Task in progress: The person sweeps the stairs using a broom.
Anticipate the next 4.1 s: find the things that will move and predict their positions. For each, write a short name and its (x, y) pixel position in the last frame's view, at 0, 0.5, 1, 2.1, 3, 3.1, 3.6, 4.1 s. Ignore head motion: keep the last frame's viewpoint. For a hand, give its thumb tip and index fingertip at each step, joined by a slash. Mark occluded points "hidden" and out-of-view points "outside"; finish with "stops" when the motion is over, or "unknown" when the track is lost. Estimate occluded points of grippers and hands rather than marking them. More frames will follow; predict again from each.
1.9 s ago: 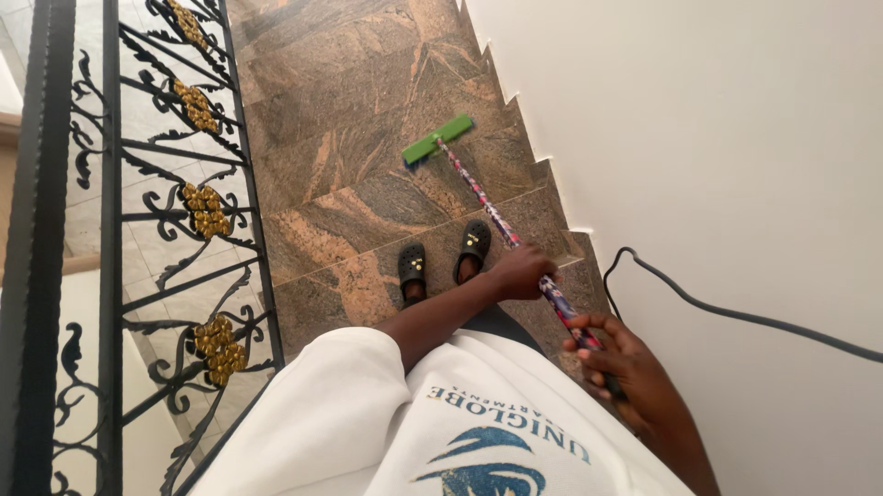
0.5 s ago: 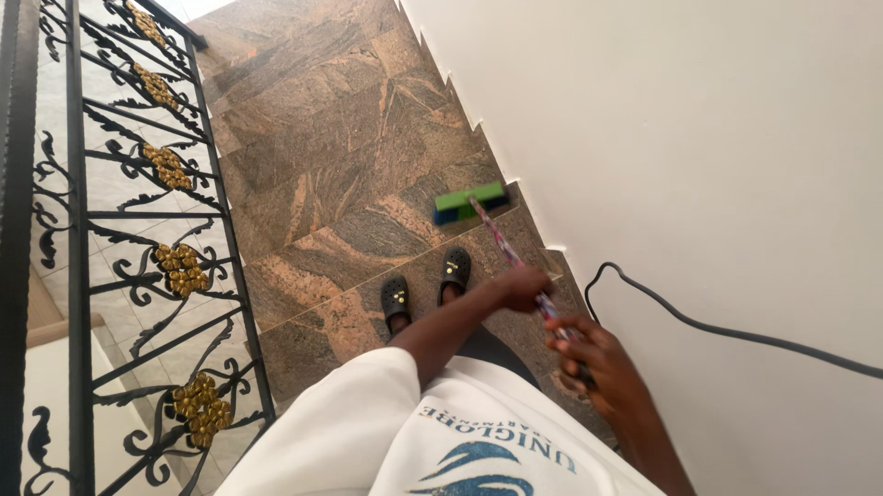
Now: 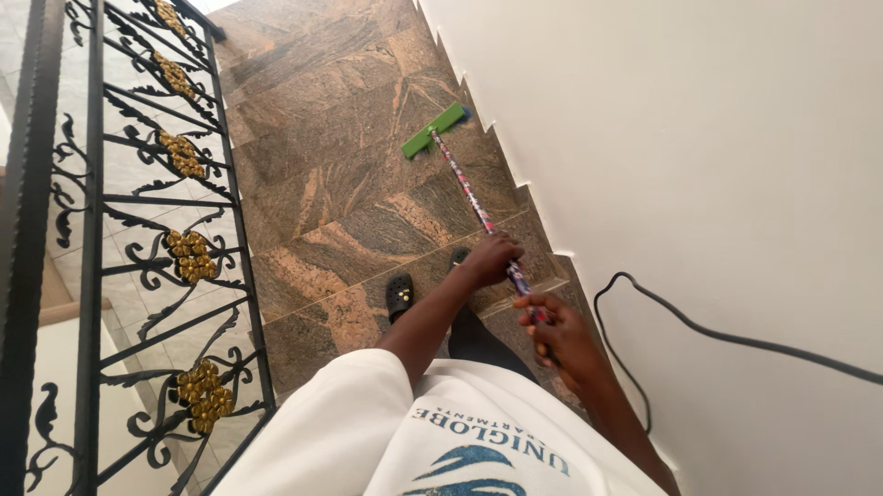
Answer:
green broom with patterned handle: (472, 197) (516, 258) (474, 212) (480, 233) (455, 308) (439, 304) (399, 280) (438, 329)
left hand: (522, 264)/(514, 264) (552, 318)/(554, 319) (560, 282)/(567, 280) (501, 288)/(508, 247) (524, 327)/(521, 327) (508, 318)/(506, 315) (471, 296)/(460, 305) (515, 329)/(510, 331)
right hand: (529, 332)/(520, 307) (587, 358)/(575, 341) (534, 347)/(525, 322) (529, 315)/(523, 312) (548, 353)/(533, 337) (512, 345)/(503, 332) (471, 377)/(458, 355) (517, 359)/(505, 346)

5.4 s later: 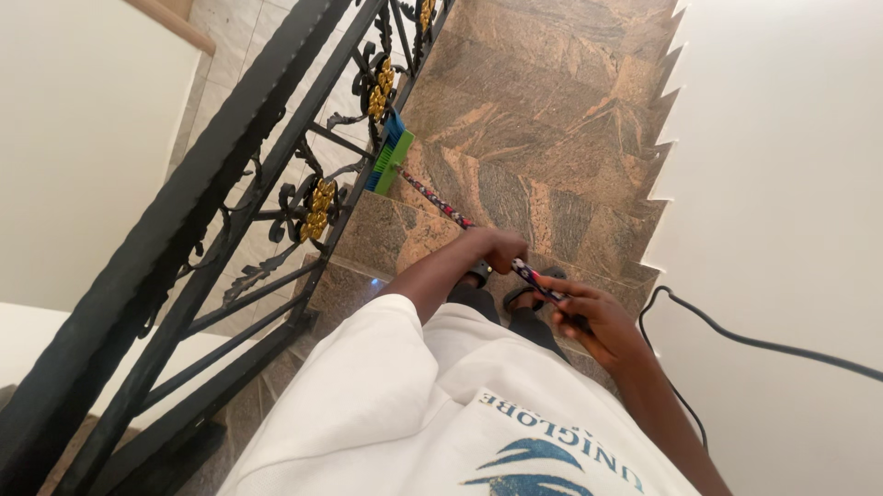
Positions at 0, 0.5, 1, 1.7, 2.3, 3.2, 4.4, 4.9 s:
green broom with patterned handle: (450, 211) (448, 220) (531, 189) (492, 208) (552, 220) (574, 230) (638, 208) (619, 247)
left hand: (499, 266)/(505, 269) (499, 260)/(493, 252) (570, 226)/(559, 225) (555, 240)/(542, 247) (598, 251)/(584, 253) (630, 274)/(614, 269) (632, 256)/(620, 255) (646, 287)/(641, 291)
right hand: (564, 304)/(543, 284) (530, 296)/(514, 277) (564, 264)/(544, 250) (607, 300)/(584, 287) (621, 283)/(601, 277) (783, 283)/(749, 317) (638, 298)/(667, 328) (771, 299)/(755, 335)

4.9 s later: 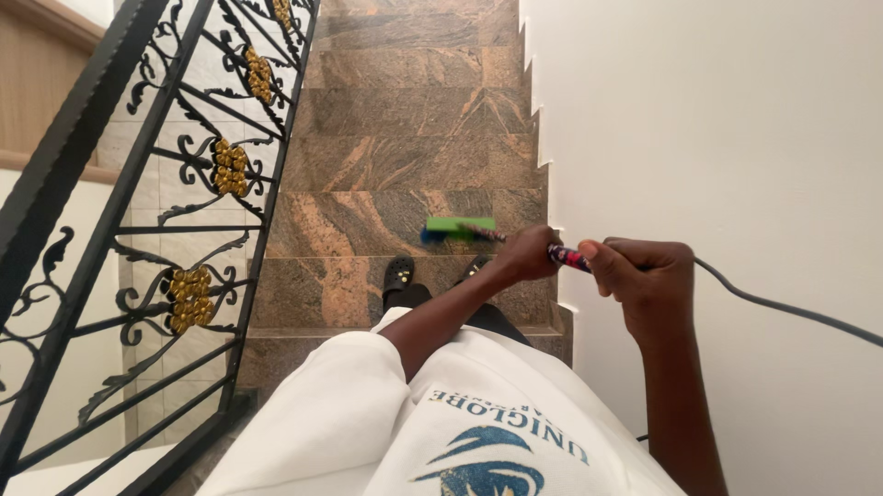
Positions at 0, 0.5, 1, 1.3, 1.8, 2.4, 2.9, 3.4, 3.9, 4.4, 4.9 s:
green broom with patterned handle: (494, 236) (426, 223) (418, 253) (397, 239) (338, 221) (351, 215) (409, 207) (447, 242) (447, 259) (430, 235) (435, 212)
left hand: (554, 260)/(551, 265) (482, 260)/(468, 262) (493, 270)/(477, 275) (455, 259)/(443, 269) (410, 216)/(402, 233) (417, 223)/(404, 233) (485, 215)/(478, 215) (507, 247)/(510, 247) (490, 288)/(490, 278) (465, 264)/(454, 264) (494, 238)/(479, 248)
right hand: (588, 242)/(593, 279) (459, 315)/(498, 328) (459, 299)/(483, 321) (406, 342)/(443, 337) (351, 295)/(402, 292) (366, 295)/(402, 295) (443, 246)/(467, 265) (497, 335)/(501, 313) (456, 324)/(463, 337) (409, 339)/(443, 337) (440, 316)/(481, 333)

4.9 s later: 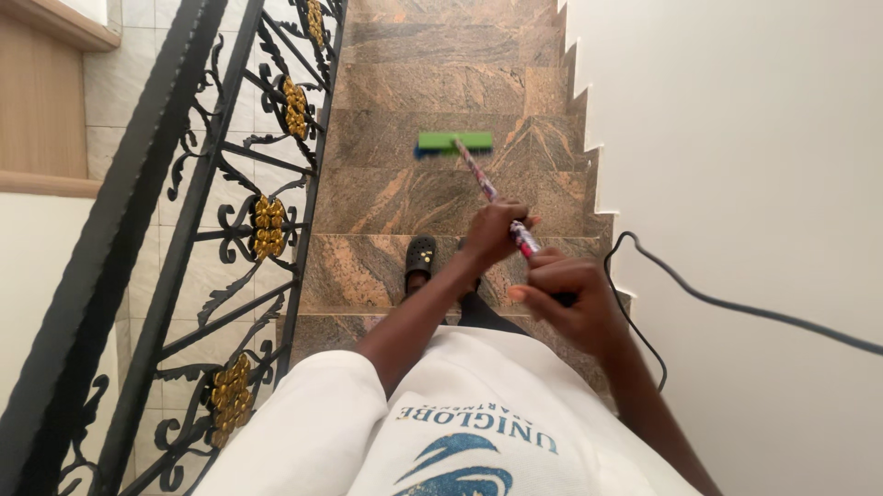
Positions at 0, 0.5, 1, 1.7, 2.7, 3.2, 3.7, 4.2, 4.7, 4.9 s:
green broom with patterned handle: (488, 189) (453, 213) (445, 162) (352, 226) (461, 171) (412, 201) (364, 232) (433, 222) (452, 197) (433, 199)
left hand: (538, 219)/(522, 229) (493, 238)/(484, 239) (498, 186)/(495, 173) (415, 231)/(406, 233) (493, 191)/(491, 197) (480, 206)/(478, 210) (421, 248)/(421, 246) (504, 217)/(500, 226) (501, 223)/(485, 235) (498, 223)/(491, 230)
right hand: (511, 295)/(551, 313) (456, 287)/(472, 293) (537, 210)/(523, 237) (426, 229)/(418, 254) (411, 247)/(436, 262) (525, 177)/(519, 215) (438, 231)/(438, 259) (464, 196)/(480, 227) (428, 279)/(450, 290) (525, 213)/(520, 243)

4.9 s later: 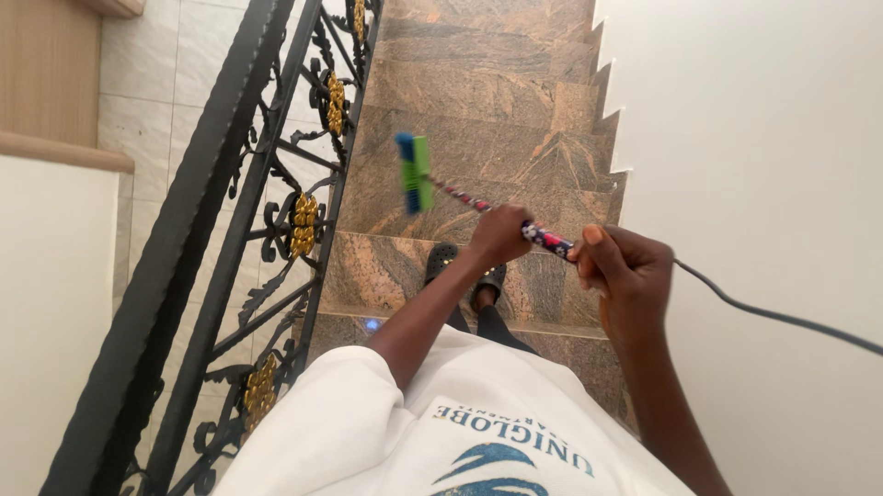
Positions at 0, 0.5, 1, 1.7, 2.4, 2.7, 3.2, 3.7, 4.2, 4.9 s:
green broom with patterned handle: (476, 204) (435, 208) (519, 171) (525, 195) (509, 175) (496, 138) (574, 208) (561, 180) (546, 140) (574, 162)
left hand: (532, 232)/(524, 238) (481, 244)/(479, 241) (554, 209)/(541, 209) (546, 249)/(540, 248) (514, 225)/(513, 224) (500, 207)/(497, 197) (565, 275)/(560, 270) (544, 239)/(544, 232) (527, 218)/(529, 217) (539, 214)/(540, 215)
right hand: (591, 236)/(578, 265) (546, 216)/(536, 247) (490, 227)/(501, 246) (535, 261)/(537, 273) (531, 263)/(537, 248) (517, 275)/(522, 254) (618, 339)/(613, 337) (560, 270)/(556, 278) (562, 278)/(553, 282) (583, 240)/(572, 239)

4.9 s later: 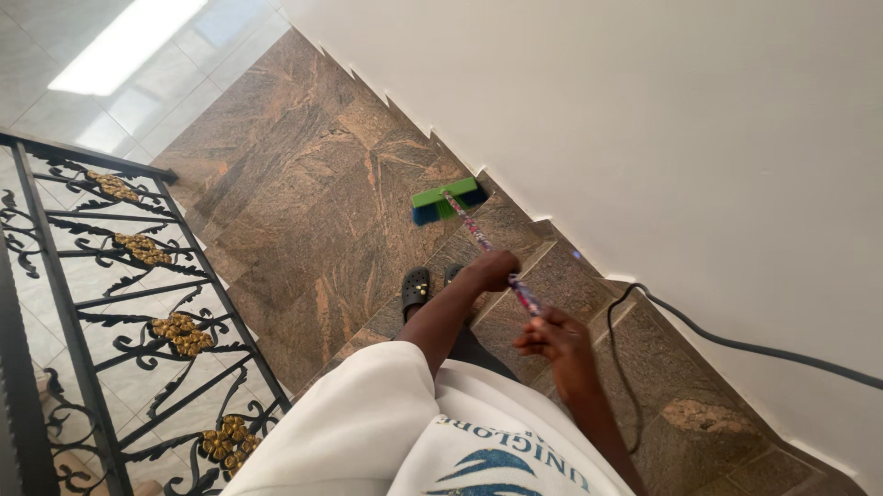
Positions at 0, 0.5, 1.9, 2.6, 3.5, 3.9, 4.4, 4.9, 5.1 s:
green broom with patterned handle: (481, 240) (447, 216) (459, 236) (455, 270) (463, 268) (450, 262) (517, 264) (484, 254) (491, 254)
left hand: (507, 281)/(509, 281) (475, 276)/(477, 263) (497, 281)/(500, 276) (493, 313)/(498, 307) (513, 308)/(507, 307) (498, 302)/(497, 296) (569, 310)/(565, 309) (516, 290)/(516, 284) (522, 287)/(527, 284)
right hand: (538, 323)/(531, 328) (505, 330)/(503, 333) (561, 361)/(553, 346) (620, 448)/(583, 405) (529, 342)/(516, 339) (535, 347)/(524, 339) (626, 370)/(612, 354) (533, 355)/(529, 344) (566, 365)/(557, 345)

